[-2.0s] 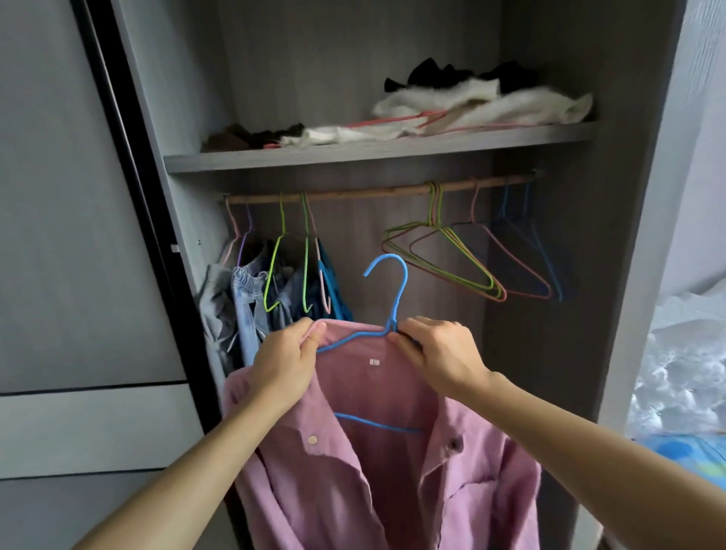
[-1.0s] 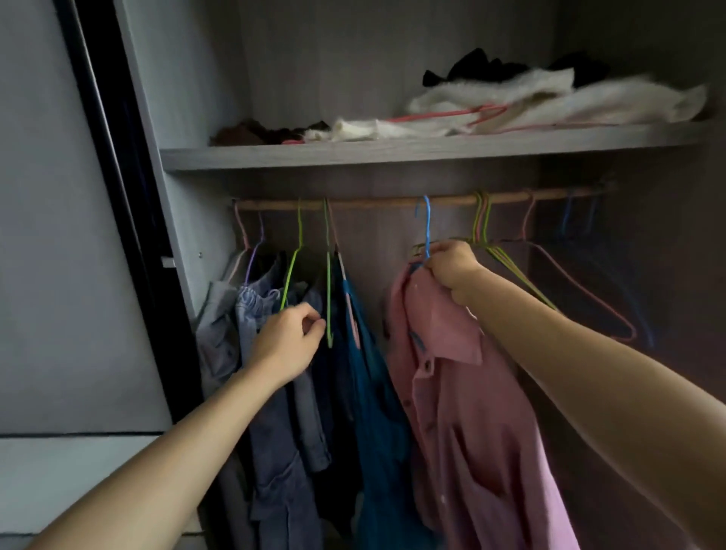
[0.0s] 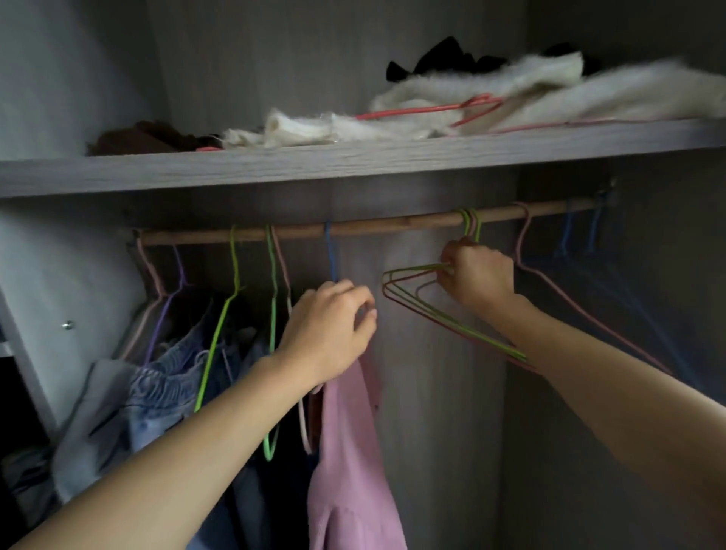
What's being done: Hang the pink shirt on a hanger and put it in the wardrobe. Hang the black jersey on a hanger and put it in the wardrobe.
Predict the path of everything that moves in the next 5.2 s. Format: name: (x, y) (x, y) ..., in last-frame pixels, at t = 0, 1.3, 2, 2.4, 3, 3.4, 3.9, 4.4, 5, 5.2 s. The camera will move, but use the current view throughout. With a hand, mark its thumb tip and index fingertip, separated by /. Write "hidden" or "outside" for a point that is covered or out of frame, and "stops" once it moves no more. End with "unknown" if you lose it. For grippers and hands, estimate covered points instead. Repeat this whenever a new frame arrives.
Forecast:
lime green hanger: (454, 297) outside hidden hidden hidden hidden hidden hidden hidden hidden
left hand: (376, 307)/(371, 305) outside unknown
right hand: (440, 273)/(445, 261) outside unknown

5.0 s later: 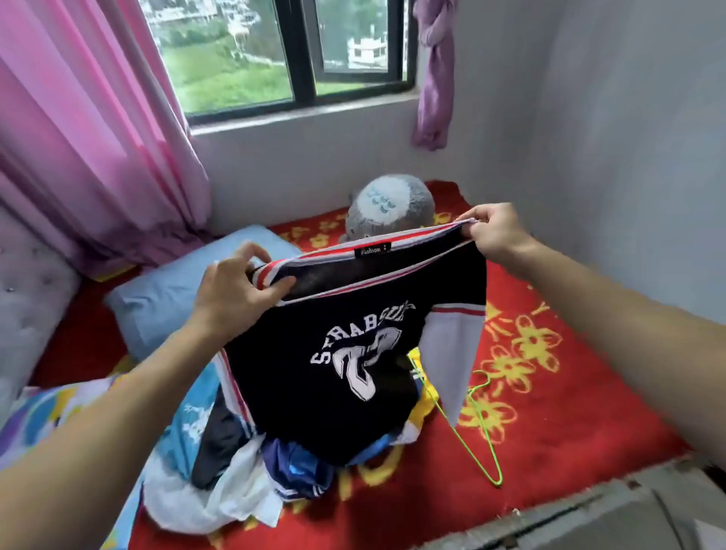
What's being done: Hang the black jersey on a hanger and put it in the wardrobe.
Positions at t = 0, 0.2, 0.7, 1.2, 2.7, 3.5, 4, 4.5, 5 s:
lime green hanger: (471, 420) (471, 420) (471, 420) (471, 420) (427, 296) (372, 341) (359, 361) (365, 366) (333, 349)
black number 23 jersey: (346, 352) (342, 325) (346, 386) (380, 437) (385, 406) (376, 416) (374, 426) (374, 434) (367, 424)
left hand: (293, 273)/(269, 266) (242, 205)/(222, 232) (231, 255)/(237, 280) (328, 354)/(326, 370) (343, 328)/(339, 343) (337, 344)/(332, 356) (355, 353)/(325, 377) (359, 363)/(341, 370) (328, 346)/(314, 369)
right hand: (460, 226)/(453, 230) (485, 168)/(467, 164) (440, 236)/(437, 240) (437, 363)/(439, 368) (424, 281)/(433, 297) (362, 331)/(367, 345) (373, 366)/(384, 365) (375, 406)/(378, 395) (422, 348)/(417, 350)

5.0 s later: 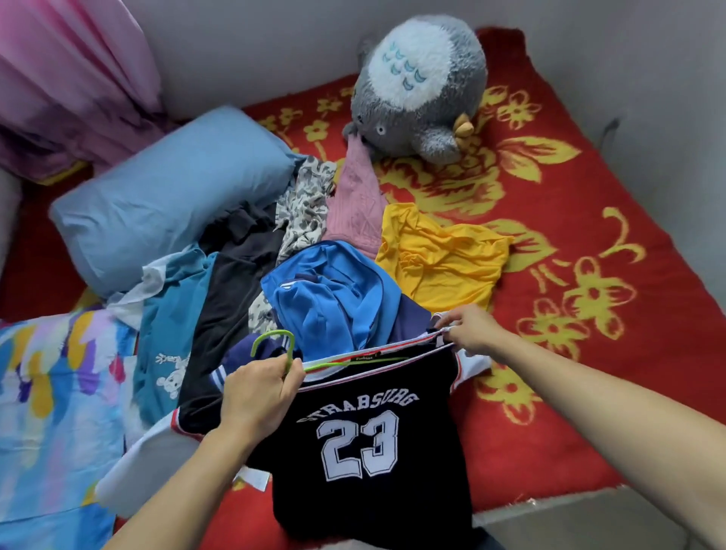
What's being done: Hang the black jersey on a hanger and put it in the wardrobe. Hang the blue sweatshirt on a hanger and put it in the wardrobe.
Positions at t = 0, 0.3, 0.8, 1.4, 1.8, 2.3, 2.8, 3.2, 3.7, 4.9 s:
lime green hanger: (306, 367) (322, 344) (267, 266) hidden hidden hidden hidden hidden hidden hidden
black number 23 jersey: (361, 440) (369, 435) (364, 398) outside hidden hidden hidden hidden hidden hidden
left hand: (298, 361)/(282, 385) (323, 340)/(293, 365) (160, 338)/(164, 362) unknown
right hand: (447, 335)/(438, 337) (399, 325)/(396, 305) (400, 218)/(421, 225) outside unknown

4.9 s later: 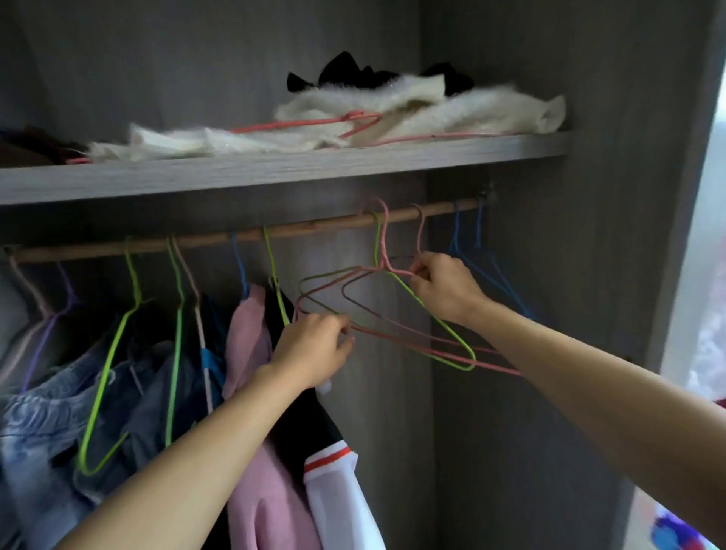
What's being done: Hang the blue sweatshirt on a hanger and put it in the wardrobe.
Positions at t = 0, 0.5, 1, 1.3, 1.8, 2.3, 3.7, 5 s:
pink hanger: (391, 308) (694, 538) hidden hidden hidden hidden hidden hidden
left hand: (355, 331)/(347, 329) (519, 458)/(508, 460) outside outside outside outside outside outside
right hand: (406, 278)/(407, 280) (685, 465)/(693, 478) unknown

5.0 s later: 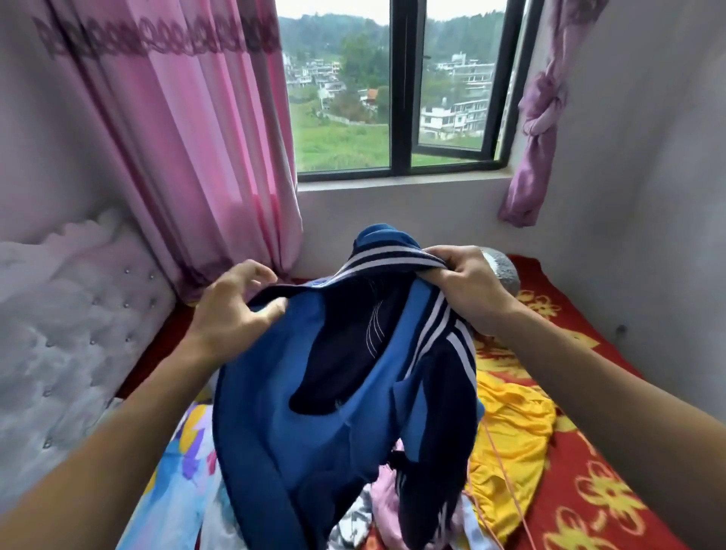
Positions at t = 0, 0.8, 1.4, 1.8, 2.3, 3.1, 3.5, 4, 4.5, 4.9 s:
pink hanger: (499, 482) (499, 482) (499, 482) (498, 481) (557, 419) (517, 372) (499, 371) (425, 416) (417, 432) (385, 405)
blue sweatshirt with white stripes: (352, 386) (409, 441) (423, 505) (425, 516) (441, 494) (401, 467) (395, 473) (398, 477) (358, 478) (377, 454)
left hand: (285, 298)/(275, 279) (358, 394)/(356, 367) (381, 487)/(365, 499) (394, 489)/(389, 507) (385, 423)/(383, 441) (325, 332)/(320, 357) (303, 332)/(292, 353) (355, 367)/(341, 386) (351, 374)/(325, 397) (317, 356)/(303, 380)
right hand: (420, 272)/(405, 268) (482, 360)/(470, 355) (464, 494)/(476, 503) (486, 527)/(491, 529) (531, 409)/(548, 430) (520, 362)/(512, 380) (504, 350)/(499, 374) (412, 375)/(409, 398) (405, 408)/(400, 404) (493, 378)/(482, 370)

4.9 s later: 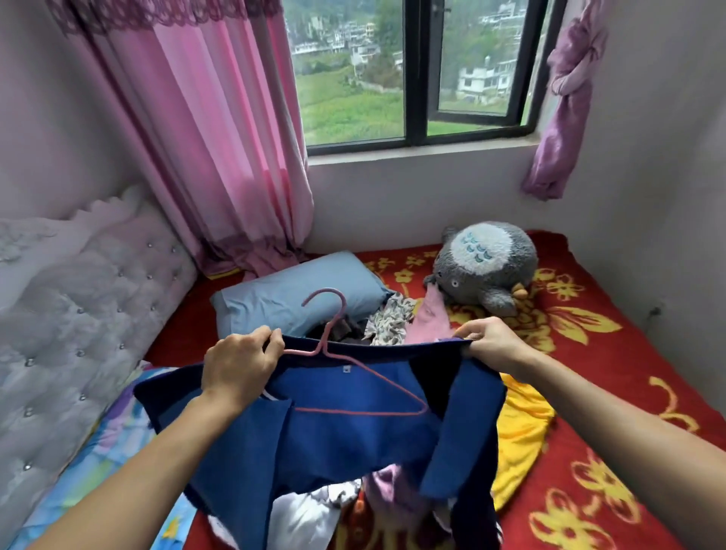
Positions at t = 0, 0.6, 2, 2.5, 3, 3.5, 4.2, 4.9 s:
pink hanger: (329, 380) (322, 333) hidden hidden hidden hidden hidden hidden
left hand: (276, 330)/(263, 352) (260, 273)/(239, 313) unknown
right hand: (462, 359)/(451, 350) (331, 305)/(332, 294) unknown

